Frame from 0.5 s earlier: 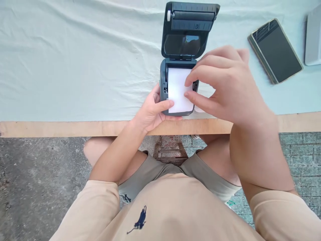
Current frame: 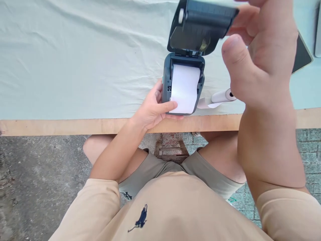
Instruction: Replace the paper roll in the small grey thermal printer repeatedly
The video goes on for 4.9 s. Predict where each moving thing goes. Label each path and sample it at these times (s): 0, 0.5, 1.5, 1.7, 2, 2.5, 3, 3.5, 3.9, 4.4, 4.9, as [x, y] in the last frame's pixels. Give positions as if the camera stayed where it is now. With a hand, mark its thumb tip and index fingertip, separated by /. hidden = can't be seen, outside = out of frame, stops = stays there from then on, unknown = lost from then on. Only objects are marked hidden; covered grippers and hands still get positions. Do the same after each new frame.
small grey thermal printer: [184, 80] [182, 83] [177, 80] [176, 78] [178, 79] [180, 80] [182, 83] [179, 80] stops
paper roll with wide black core: [186, 76] hidden hidden hidden hidden [181, 75] [190, 82] [289, 22] [244, 62] stops
paper roll with narrow core: [223, 96] [223, 96] [223, 96] [223, 96] [223, 96] [223, 96] [223, 96] [223, 96] [223, 96] [228, 92] [207, 82]
left hand: [182, 99]/[174, 83] [181, 90]/[173, 82] [160, 72]/[178, 77] [159, 73]/[177, 79] [161, 72]/[177, 80] [156, 72]/[176, 75] [183, 86]/[178, 79] [170, 79]/[176, 80] [170, 77]/[177, 79] [170, 77]/[177, 79] [173, 78]/[177, 80]

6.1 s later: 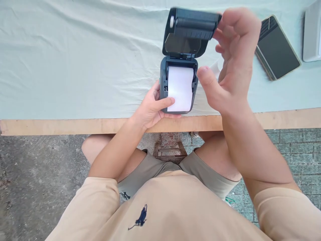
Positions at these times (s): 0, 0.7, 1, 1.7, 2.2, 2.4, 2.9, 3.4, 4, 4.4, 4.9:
paper roll with wide black core: [216, 70] [216, 70] [216, 70] [216, 70] [216, 70] [216, 70] [216, 70] [216, 70] [279, 42] [187, 76] [176, 77]
paper roll with narrow core: [181, 77] hidden hidden [179, 80] [178, 76] [180, 79] [201, 57] [214, 97] [204, 103] stops
left hand: [181, 96]/[172, 83] [165, 80]/[174, 75] [159, 80]/[175, 76] [157, 77]/[175, 76] [158, 76]/[174, 78] [165, 76]/[175, 80] [173, 82]/[172, 81] [167, 81]/[171, 73] [167, 82]/[172, 76] [174, 86]/[172, 80] [172, 86]/[172, 80]
right hand: [165, 88]/[165, 70] [174, 85]/[180, 59] [177, 84]/[178, 58] [197, 55]/[211, 51] [185, 64]/[188, 69] [181, 81]/[179, 81] [195, 76]/[198, 67] [211, 103]/[217, 96] [181, 98]/[187, 81] [181, 87]/[187, 76] [177, 91]/[178, 93]

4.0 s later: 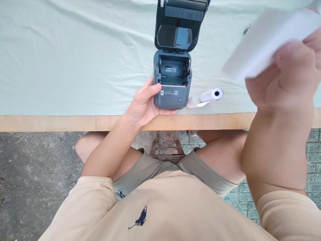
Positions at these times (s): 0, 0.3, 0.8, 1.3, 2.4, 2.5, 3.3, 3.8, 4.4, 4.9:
small grey thermal printer: [172, 77] [173, 78] [172, 78] [173, 78] [175, 83] [174, 83] [172, 79] [173, 81] [171, 79] [172, 78]
paper roll with wide black core: [273, 39] [181, 73] [169, 74] [172, 74] hidden hidden [174, 75] [177, 77] [255, 19] [232, 73]
left hand: [162, 80]/[169, 73] [169, 84]/[168, 78] [167, 83]/[169, 77] [174, 94]/[166, 79] [158, 74]/[170, 77] [157, 74]/[170, 77] [151, 74]/[168, 77] [171, 84]/[168, 81] [161, 76]/[168, 83] [165, 79]/[170, 81]
right hand: [176, 96]/[183, 79] [177, 85]/[183, 73] [172, 89]/[174, 91] unknown

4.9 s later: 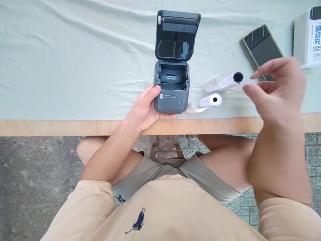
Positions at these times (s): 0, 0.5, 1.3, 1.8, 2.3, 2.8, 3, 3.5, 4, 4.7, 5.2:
paper roll with narrow core: [211, 101] [212, 98] [182, 81] [175, 79] hidden hidden hidden hidden [174, 77] [183, 79] [212, 88]
left hand: [166, 85]/[170, 86] [165, 83]/[171, 87] [171, 86]/[170, 84] [177, 99]/[169, 87] [176, 97]/[169, 86] [164, 82]/[172, 84] [159, 80]/[173, 83] [152, 81]/[173, 81] [152, 78]/[171, 80] [171, 87]/[172, 85] [162, 79]/[171, 82]
right hand: [236, 93]/[253, 78] [205, 106]/[210, 99] [181, 86]/[177, 78] [174, 95]/[177, 96] [185, 67]/[184, 54] [169, 85]/[175, 64] [171, 83]/[175, 62] [178, 103]/[177, 55] [160, 65]/[167, 41] [187, 89]/[183, 85] [208, 102]/[203, 83]

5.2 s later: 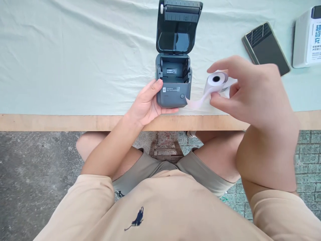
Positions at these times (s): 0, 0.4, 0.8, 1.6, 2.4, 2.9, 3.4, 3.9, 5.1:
small grey thermal printer: [174, 78] [173, 78] [173, 77] [176, 79] [178, 77] [178, 82] [175, 83] [176, 84] [178, 82]
paper roll with wide black core: [228, 80] [231, 79] [233, 78] [186, 71] [179, 73] hidden hidden hidden [182, 79]
paper roll with narrow core: [215, 83] [206, 96] [202, 98] stops
left hand: [164, 75]/[173, 78] [164, 76]/[173, 81] [164, 77]/[172, 80] [172, 78]/[172, 80] [180, 89]/[171, 82] [178, 91]/[171, 82] [166, 75]/[174, 79] [163, 73]/[175, 82] [177, 91]/[174, 81]
right hand: [209, 98]/[205, 80] [207, 103]/[205, 93] [225, 92]/[231, 74] [186, 84]/[176, 73] [200, 70]/[195, 57] [180, 76]/[183, 57] [175, 89]/[170, 62] [185, 95]/[169, 64] [182, 84]/[182, 81]

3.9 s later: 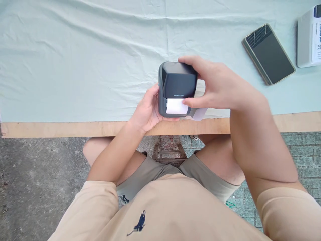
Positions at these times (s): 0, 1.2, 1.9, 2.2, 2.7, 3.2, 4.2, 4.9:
paper roll with wide black core: hidden [183, 85] [238, 55] [223, 75] stops
paper roll with narrow core: [199, 111] [199, 111] [199, 111] [199, 111] [206, 100] [199, 93] [177, 83] hidden
left hand: [164, 79]/[176, 87] [178, 97]/[175, 85] [174, 89]/[172, 88] [175, 87]/[173, 87] [175, 88]/[173, 88] [177, 89]/[173, 87] [183, 97]/[174, 88] [181, 98]/[173, 88]
right hand: [186, 100]/[170, 71] [183, 89]/[183, 86] [221, 63]/[238, 54] [222, 85]/[232, 71] [201, 107]/[198, 102] [191, 104]/[186, 89] [179, 102]/[182, 107] [185, 81]/[184, 77]

